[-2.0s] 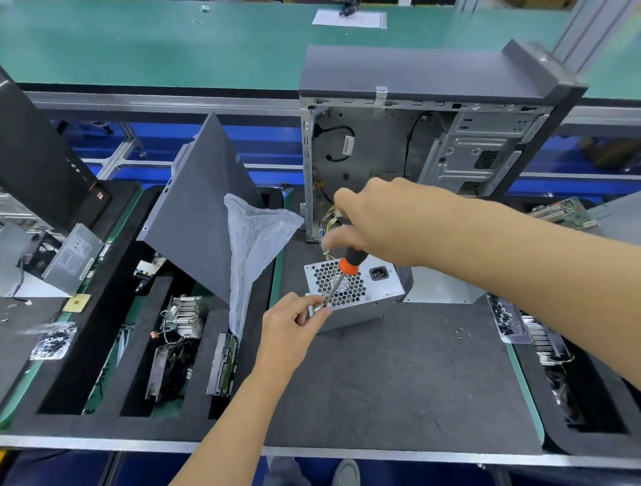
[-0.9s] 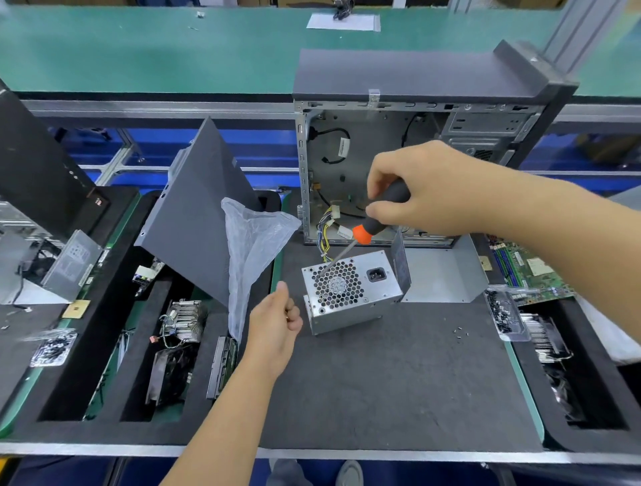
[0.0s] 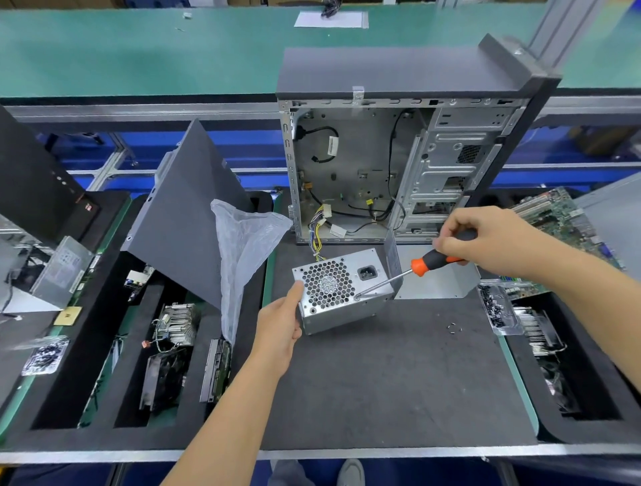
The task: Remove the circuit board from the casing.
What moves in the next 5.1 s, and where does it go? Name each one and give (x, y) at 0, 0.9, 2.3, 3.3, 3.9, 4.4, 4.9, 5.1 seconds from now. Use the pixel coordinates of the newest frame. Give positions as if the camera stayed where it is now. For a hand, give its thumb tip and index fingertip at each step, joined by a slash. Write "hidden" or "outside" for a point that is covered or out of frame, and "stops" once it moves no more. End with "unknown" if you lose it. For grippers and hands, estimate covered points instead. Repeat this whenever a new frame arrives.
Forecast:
orange and black screwdriver: (421, 266) (405, 261) (365, 254) (372, 254) (366, 252) (376, 250) (372, 253) (371, 250)
left hand: (302, 282)/(300, 305) (308, 285)/(321, 298) (299, 274)/(303, 306) (298, 276)/(296, 306) stops
right hand: (433, 242)/(440, 246) (411, 262)/(413, 228) (353, 231)/(347, 208) (347, 217)/(380, 201) (344, 200)/(365, 208) (345, 204)/(365, 198) (369, 252)/(329, 189) (328, 224)/(358, 195)

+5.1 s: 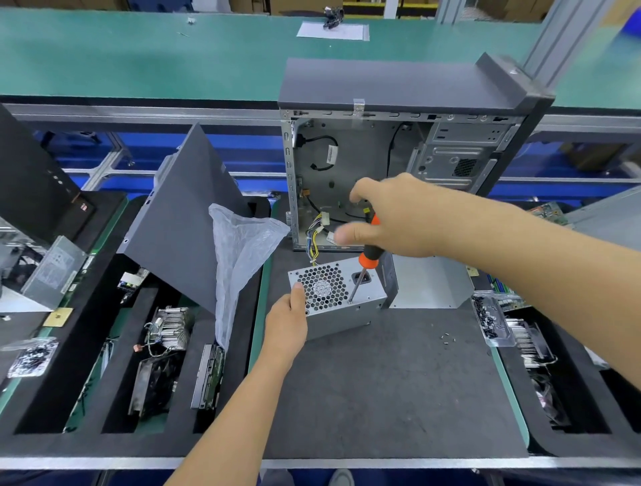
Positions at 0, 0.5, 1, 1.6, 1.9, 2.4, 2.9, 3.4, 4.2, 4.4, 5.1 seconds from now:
orange and black screwdriver: (369, 260) (370, 260) (376, 266) (381, 268) (381, 266) (385, 260) (392, 255) (405, 238) (433, 286) (439, 291) (468, 291)
left hand: (296, 282)/(293, 314) (299, 283)/(287, 317) (341, 303)/(327, 286) (354, 307)/(347, 302) (354, 305)/(346, 301) (351, 296)/(346, 297) (348, 306)/(345, 307) (331, 275)/(334, 296) (360, 353)/(362, 352) (361, 362)/(378, 351) (409, 351)/(434, 329)
right hand: (328, 234)/(357, 205) (376, 249)/(344, 215) (386, 250)/(354, 221) (386, 259)/(365, 220) (359, 244)/(383, 220) (380, 236)/(374, 213) (391, 227)/(384, 201) (416, 211)/(417, 189) (468, 290)/(469, 292) (473, 296)/(476, 298) (500, 303)/(499, 303)

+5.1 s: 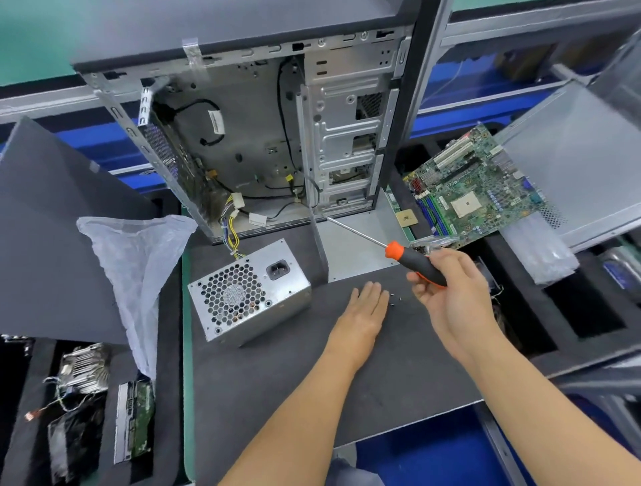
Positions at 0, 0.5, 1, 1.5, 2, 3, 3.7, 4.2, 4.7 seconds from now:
orange and black screwdriver: (395, 251) (370, 252) (241, 281) (175, 237) (152, 249) (218, 330) (247, 320) (232, 324) (231, 336)
metal power supply casing with circuit board: (250, 293) (250, 293) (250, 293) (245, 294) (251, 301) (243, 317) (234, 295) (228, 294) (226, 294)
left hand: (356, 323)/(377, 293) (394, 316)/(381, 276) (289, 362)/(301, 371) (182, 296)/(222, 308) (209, 287)/(238, 291) (191, 303)/(217, 293) (274, 339)/(256, 300) (249, 328)/(249, 303) (248, 328)/(249, 306)
right hand: (429, 257)/(428, 256) (406, 262)/(407, 265) (342, 266)/(326, 274) (279, 255)/(297, 254) (291, 273)/(304, 261) (305, 342)/(315, 321) (331, 337)/(335, 327) (313, 328)/(312, 315) (296, 310)/(291, 311)

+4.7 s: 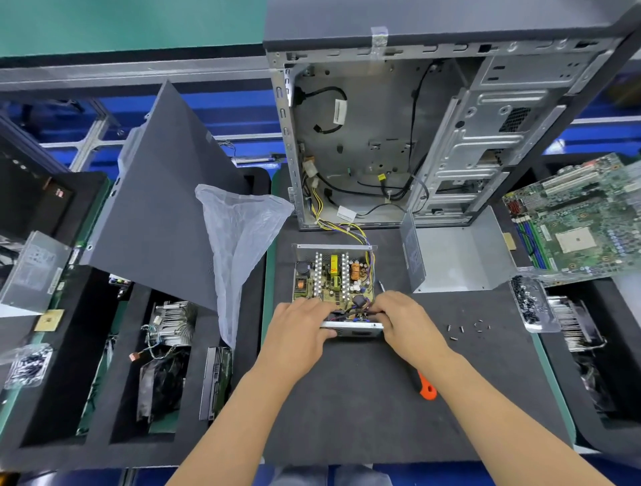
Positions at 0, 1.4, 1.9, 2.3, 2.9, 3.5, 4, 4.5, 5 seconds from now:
orange and black screwdriver: (416, 373) (416, 373) (416, 373) (416, 373) (416, 373) (416, 373) (416, 373) (423, 339) (458, 324)
small black cooling fan: hidden (335, 314) (340, 307) (330, 295) (425, 260) (445, 247) stops
left hand: (336, 322)/(337, 301) (341, 318)/(336, 307) (320, 300)/(314, 311) (317, 265)/(312, 282) (336, 261)/(340, 259) (352, 327)/(346, 307) (353, 325)/(346, 308) (359, 337)/(351, 312) (353, 328)/(343, 322)
right hand: (380, 314)/(374, 315) (373, 297)/(375, 298) (372, 296)/(376, 297) (353, 290)/(357, 266) (447, 253)/(456, 248) (454, 237)/(468, 237) (442, 244)/(467, 237) (400, 359)/(426, 347) (444, 350)/(440, 346)

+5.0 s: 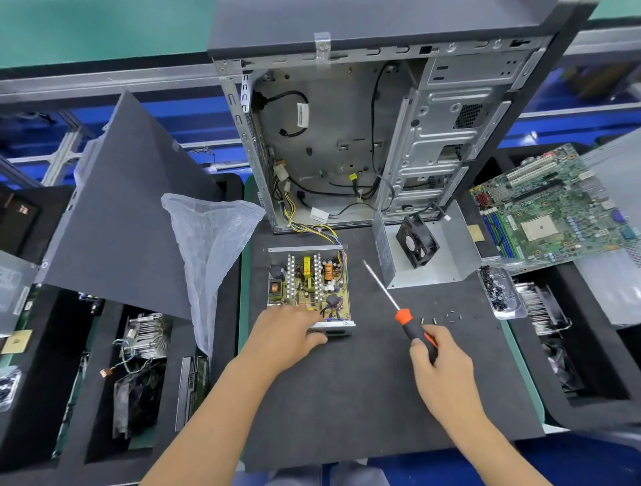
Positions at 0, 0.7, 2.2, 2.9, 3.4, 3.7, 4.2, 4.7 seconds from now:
orange and black screwdriver: (405, 317) (416, 325) (415, 349) (419, 343) (418, 344) (411, 340) (413, 329) (415, 327)
metal power supply casing with circuit board: (309, 288) (306, 286) (314, 280) (318, 280) (317, 285) (310, 286) (296, 318) (294, 317)
left hand: (327, 327)/(317, 322) (342, 313)/(330, 317) (354, 298)/(369, 275) (354, 298)/(368, 281) (354, 298)/(369, 281) (351, 294)/(364, 276) (343, 306)/(350, 287) (345, 306)/(353, 287)
right hand: (415, 343)/(410, 339) (424, 337)/(415, 335) (427, 353)/(415, 348) (419, 349)/(428, 361) (431, 344)/(428, 361) (450, 335)/(423, 359) (463, 319)/(437, 343) (458, 335)/(443, 328)

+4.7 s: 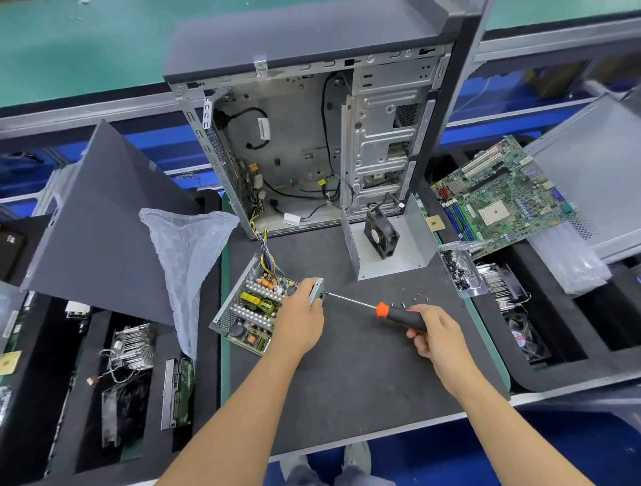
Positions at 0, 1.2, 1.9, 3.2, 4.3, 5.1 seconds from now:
left hand: (315, 297)/(323, 279) (323, 304)/(303, 274) (313, 293)/(281, 276) (313, 294)/(282, 281) (312, 306)/(302, 302) (314, 305)/(306, 317)
right hand: (423, 314)/(410, 311) (420, 308)/(408, 326) (426, 302)/(403, 321) (422, 303)/(404, 325) (408, 314)/(403, 327) (416, 310)/(412, 314)

